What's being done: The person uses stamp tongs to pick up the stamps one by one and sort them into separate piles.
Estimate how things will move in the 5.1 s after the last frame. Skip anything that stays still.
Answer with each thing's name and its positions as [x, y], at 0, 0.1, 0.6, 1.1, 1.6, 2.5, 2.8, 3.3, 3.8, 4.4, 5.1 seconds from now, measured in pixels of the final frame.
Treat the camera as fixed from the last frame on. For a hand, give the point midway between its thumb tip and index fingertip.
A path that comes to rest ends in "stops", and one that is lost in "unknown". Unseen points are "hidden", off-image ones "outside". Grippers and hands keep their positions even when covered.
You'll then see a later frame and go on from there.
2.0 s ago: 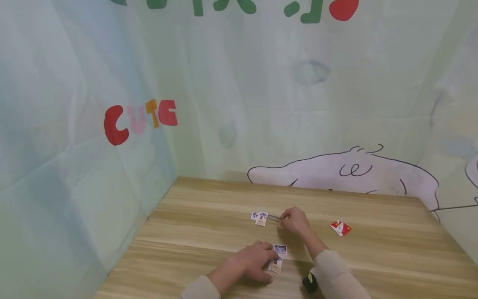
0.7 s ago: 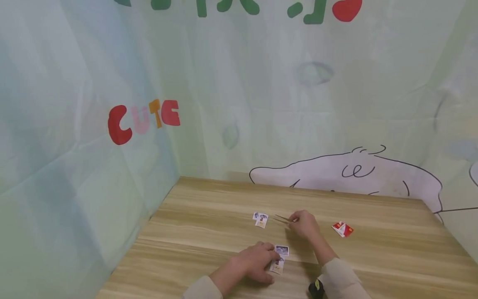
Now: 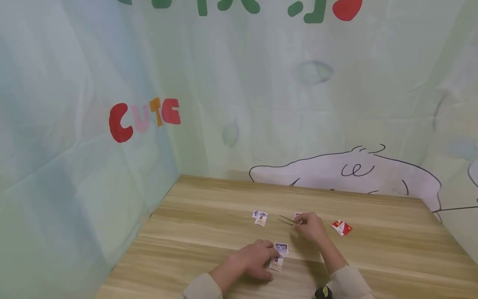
metal stamp tongs: [291, 221] [291, 222] [294, 229] [297, 236] [300, 244] [303, 252] [301, 251] [301, 251] [303, 247] [313, 238] [320, 231]
dark blue stamp with white border: [281, 248] [281, 248] [281, 248] [281, 248] [281, 248] [281, 248] [281, 248] [281, 247] [284, 240] [294, 228] [304, 220]
right hand: [285, 223] [285, 225] [290, 230] [294, 238] [298, 245] [300, 253] [299, 252] [297, 253] [301, 248] [308, 238] [316, 232]

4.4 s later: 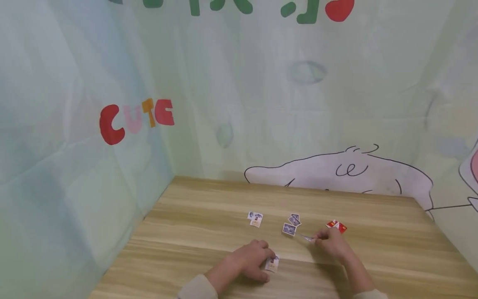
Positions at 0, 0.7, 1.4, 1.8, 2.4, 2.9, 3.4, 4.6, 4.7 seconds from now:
metal stamp tongs: [308, 238] [315, 232] [314, 231] [315, 232] [315, 237] [310, 242] [303, 246] [293, 255] [292, 255]
dark blue stamp with white border: [289, 229] [299, 221] stops
left hand: [262, 266] [263, 266] [263, 267] [262, 266] [263, 266] [260, 271] [257, 276] [256, 280] [256, 280]
right hand: [303, 239] [311, 232] [312, 232] [312, 234] [314, 241] [309, 246] [301, 248] [291, 254] [290, 254]

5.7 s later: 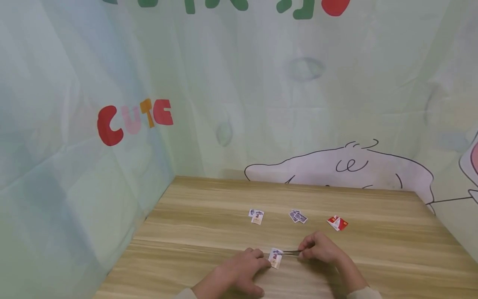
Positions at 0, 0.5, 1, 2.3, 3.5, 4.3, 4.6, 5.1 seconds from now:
metal stamp tongs: [292, 252] [294, 253] [295, 250] [281, 225] [277, 220] stops
cream stamp with purple figure: [275, 257] [276, 257] [276, 254] [265, 221] [261, 216] stops
left hand: [258, 276] [258, 276] [256, 270] [234, 243] [230, 236] stops
right hand: [290, 252] [291, 252] [292, 251] [278, 229] [272, 223] stops

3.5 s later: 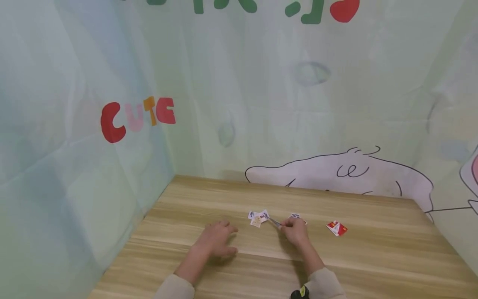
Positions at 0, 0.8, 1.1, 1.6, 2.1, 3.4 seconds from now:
metal stamp tongs: [277, 223] [278, 224] [280, 225] [279, 221] [278, 218] [294, 232]
left hand: [229, 237] [230, 240] [230, 239] [230, 239] [233, 241] [236, 246]
right hand: [272, 226] [273, 228] [275, 228] [275, 225] [273, 220] [292, 239]

